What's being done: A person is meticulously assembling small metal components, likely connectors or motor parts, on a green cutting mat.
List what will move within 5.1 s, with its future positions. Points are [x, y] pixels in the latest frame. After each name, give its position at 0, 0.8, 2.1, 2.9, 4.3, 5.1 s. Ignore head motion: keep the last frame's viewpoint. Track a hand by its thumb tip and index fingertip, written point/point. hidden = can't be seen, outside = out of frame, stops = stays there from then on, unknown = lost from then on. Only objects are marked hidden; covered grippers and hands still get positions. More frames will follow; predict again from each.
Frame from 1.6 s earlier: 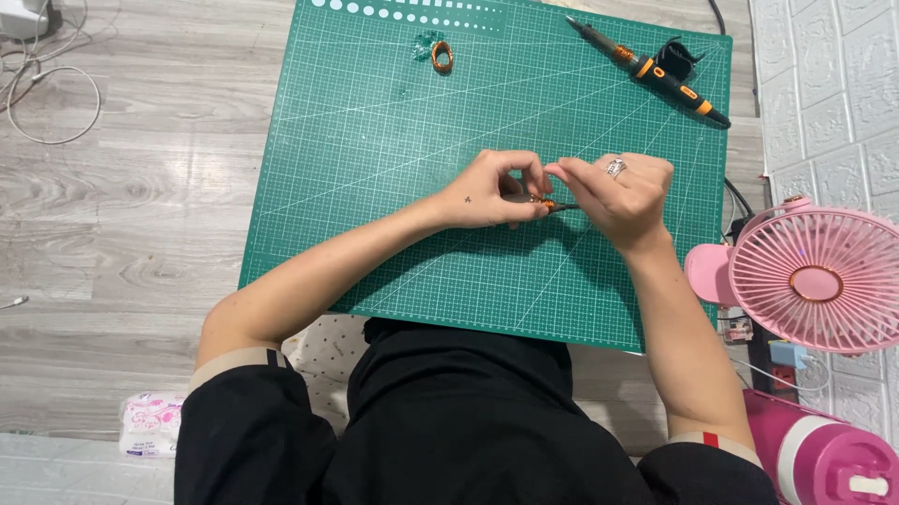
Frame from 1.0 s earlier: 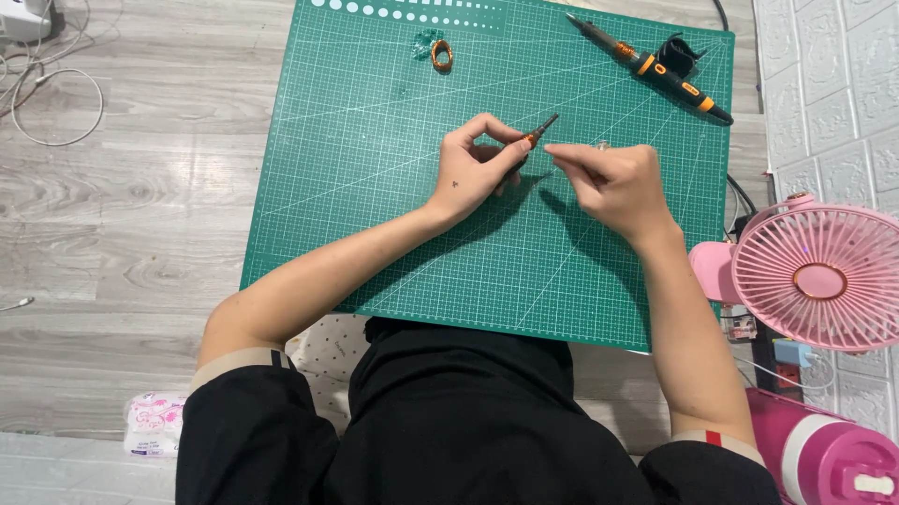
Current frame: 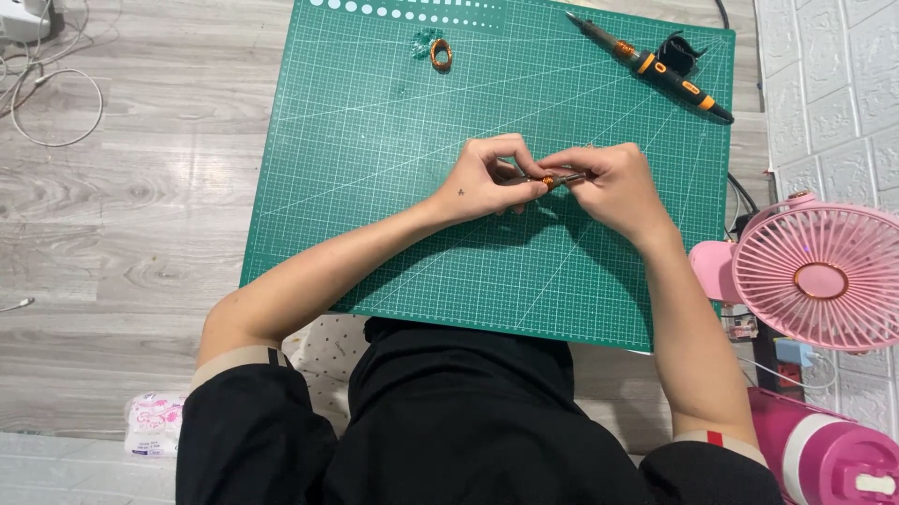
small screwdriver wound with copper wire: [545, 181] [544, 207] [526, 132] [545, 187] [544, 203] [538, 178]
left hand: [541, 184]/[544, 176] [546, 210]/[559, 141] [520, 138]/[517, 134] [547, 191]/[544, 180] [551, 211]/[535, 171] [541, 179]/[543, 175]
right hand: [547, 167]/[541, 170] [549, 162]/[563, 168] [564, 155]/[553, 160] [559, 167]/[547, 163] [556, 159]/[561, 158] [565, 148]/[568, 155]

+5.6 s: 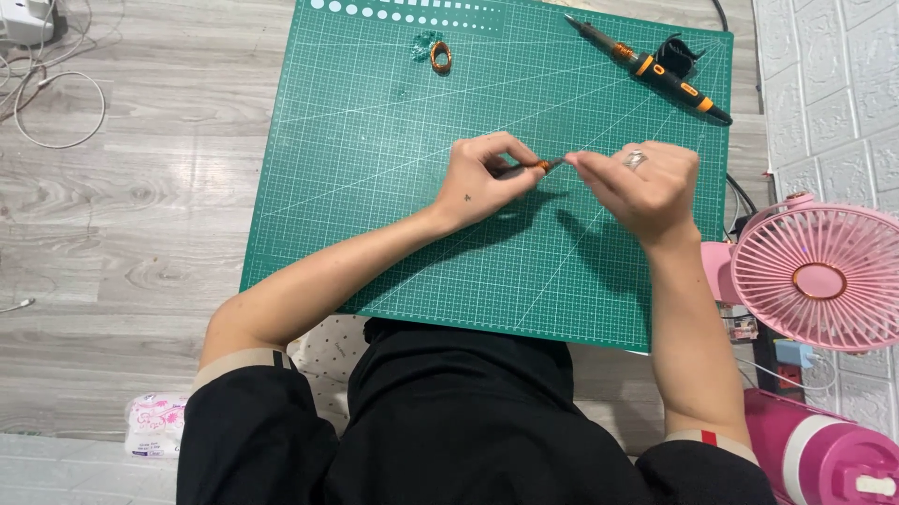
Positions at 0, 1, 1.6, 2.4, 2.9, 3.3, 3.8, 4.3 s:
small screwdriver wound with copper wire: [538, 167] [527, 138] [539, 175] [540, 184] [540, 185] [540, 199] [541, 200] [533, 149]
left hand: [534, 166]/[537, 165] [522, 144]/[520, 137] [534, 180]/[538, 168] [538, 187]/[542, 178] [537, 189]/[542, 180] [538, 201]/[542, 192] [540, 203]/[543, 189] [533, 196]/[535, 185]
right hand: [580, 148]/[581, 154] [554, 157]/[547, 154] [551, 179]/[551, 172] [544, 177]/[553, 169] [548, 174]/[555, 168] [544, 172]/[559, 165] [545, 168]/[577, 173] [553, 165]/[570, 176]

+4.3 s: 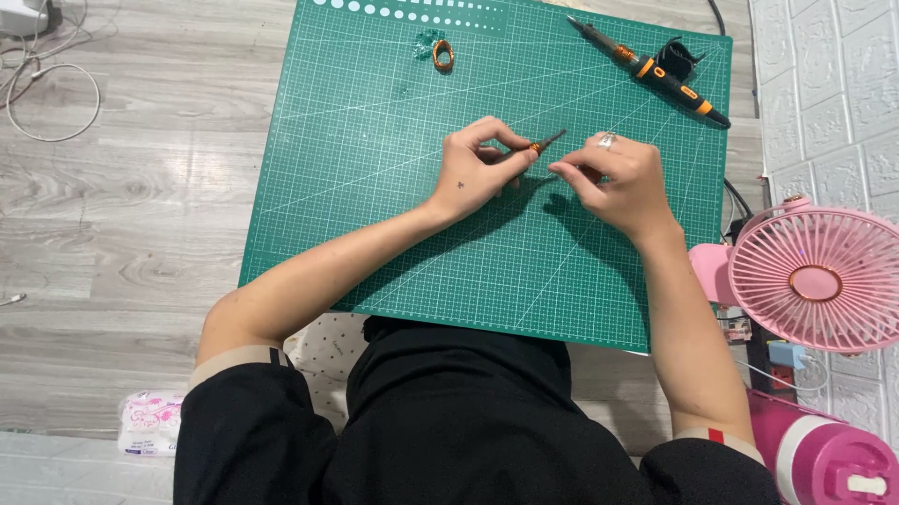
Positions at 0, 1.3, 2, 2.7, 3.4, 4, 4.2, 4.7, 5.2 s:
small screwdriver wound with copper wire: [534, 149] [543, 207] [542, 202] [536, 176] [525, 138] [542, 213] [542, 212] [541, 204] [532, 147]
left hand: [534, 195]/[536, 184] [542, 212]/[545, 170] [543, 207]/[543, 196] [543, 182]/[535, 167] [528, 146]/[522, 139] [545, 222]/[549, 175] [544, 223]/[549, 180] [549, 211]/[545, 197] [532, 155]/[529, 144]
right hand: [554, 164]/[571, 175] [541, 177]/[571, 176] [547, 167]/[570, 169] [561, 174]/[556, 167] [555, 180]/[547, 178] [550, 179]/[560, 177] [549, 178]/[558, 180] [548, 175]/[558, 176] [551, 159]/[556, 163]

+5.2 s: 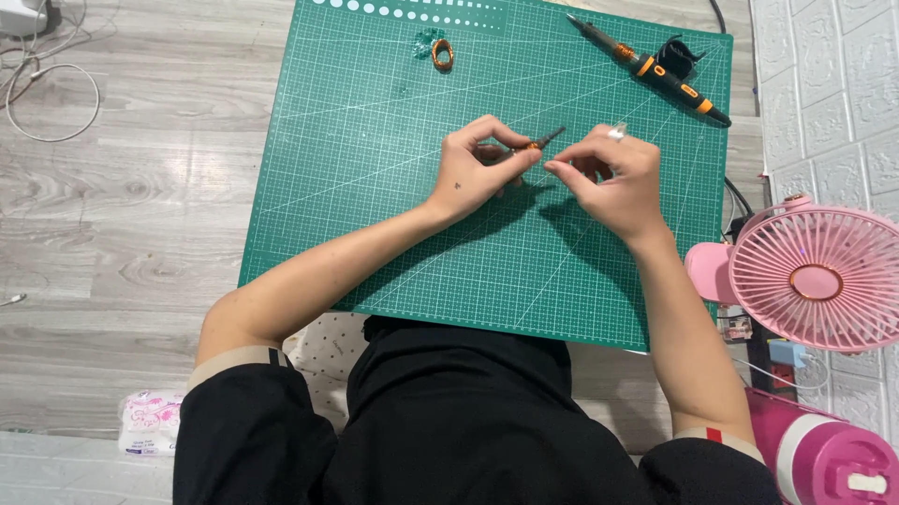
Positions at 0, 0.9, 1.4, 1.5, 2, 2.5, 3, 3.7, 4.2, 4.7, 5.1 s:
small screwdriver wound with copper wire: [532, 146] [541, 194] [539, 205] [540, 202] [541, 208] [544, 212] [541, 170] [535, 144] [545, 199] [544, 215] [539, 209]
left hand: [532, 154]/[529, 143] [541, 199]/[541, 187] [542, 213]/[540, 192] [542, 210]/[535, 190] [543, 214]/[551, 165] [548, 220]/[551, 196] [544, 172]/[541, 166] [537, 151]/[532, 139] [550, 208]/[549, 196] [548, 225]/[549, 210] [543, 216]/[543, 203]
right hand: [551, 158]/[556, 162] [543, 156]/[560, 171] [552, 145]/[561, 148] [559, 140]/[568, 146] [554, 156]/[567, 150] [554, 152]/[576, 152] [567, 148]/[583, 151] [570, 169]/[544, 161] [558, 185]/[544, 171] [548, 180]/[557, 173] [547, 175]/[560, 168]

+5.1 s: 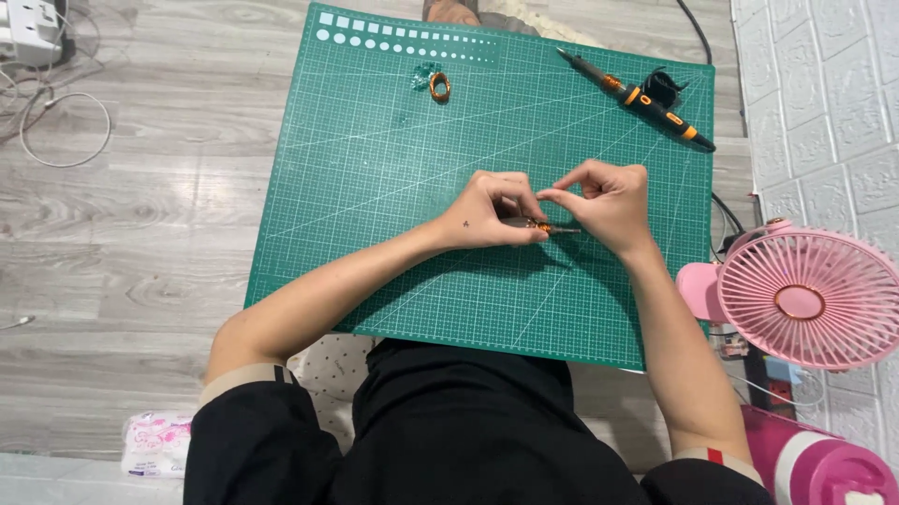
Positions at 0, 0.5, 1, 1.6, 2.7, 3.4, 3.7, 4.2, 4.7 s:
small screwdriver wound with copper wire: [538, 226] [536, 225] [535, 200] [535, 192] [522, 168] [529, 187] [536, 214] [538, 216] [523, 173]
left hand: [542, 233]/[542, 220] [545, 232]/[549, 186] [534, 219]/[540, 192] [534, 208]/[535, 182] [529, 185]/[524, 159] [537, 203]/[541, 176] [535, 230]/[543, 188] [538, 234]/[539, 209] [530, 187]/[524, 170]
right hand: [545, 193]/[557, 186] [541, 190]/[557, 194] [553, 175]/[569, 182] [556, 168]/[572, 176] [551, 172]/[565, 184] [557, 184]/[541, 172] [547, 186]/[556, 182] [547, 185]/[563, 184] [547, 181]/[554, 185]

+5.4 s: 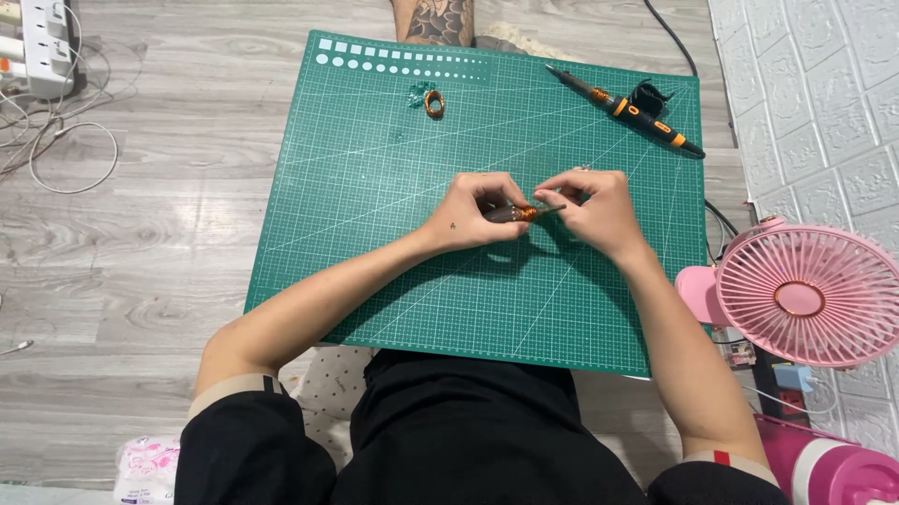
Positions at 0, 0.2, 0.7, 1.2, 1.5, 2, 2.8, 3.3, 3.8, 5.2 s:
small screwdriver wound with copper wire: [523, 215] [524, 226] [526, 228] [518, 202] [505, 176] [523, 209] [526, 222] [528, 229] [521, 213] [525, 199]
left hand: [524, 225]/[524, 205] [526, 236]/[526, 219] [526, 241]/[529, 207] [521, 206]/[519, 194] [508, 185]/[502, 170] [523, 217]/[524, 199] [526, 230]/[525, 213] [525, 243]/[531, 224] [527, 221]/[523, 213] [517, 199]/[541, 177]
right hand: [542, 193]/[539, 191] [533, 192]/[545, 195] [535, 199]/[557, 202] [540, 189]/[559, 197] [528, 193]/[529, 200] [540, 200]/[537, 199] [539, 194]/[543, 191] [540, 190]/[546, 194] [547, 199]/[550, 207] [533, 199]/[541, 196]

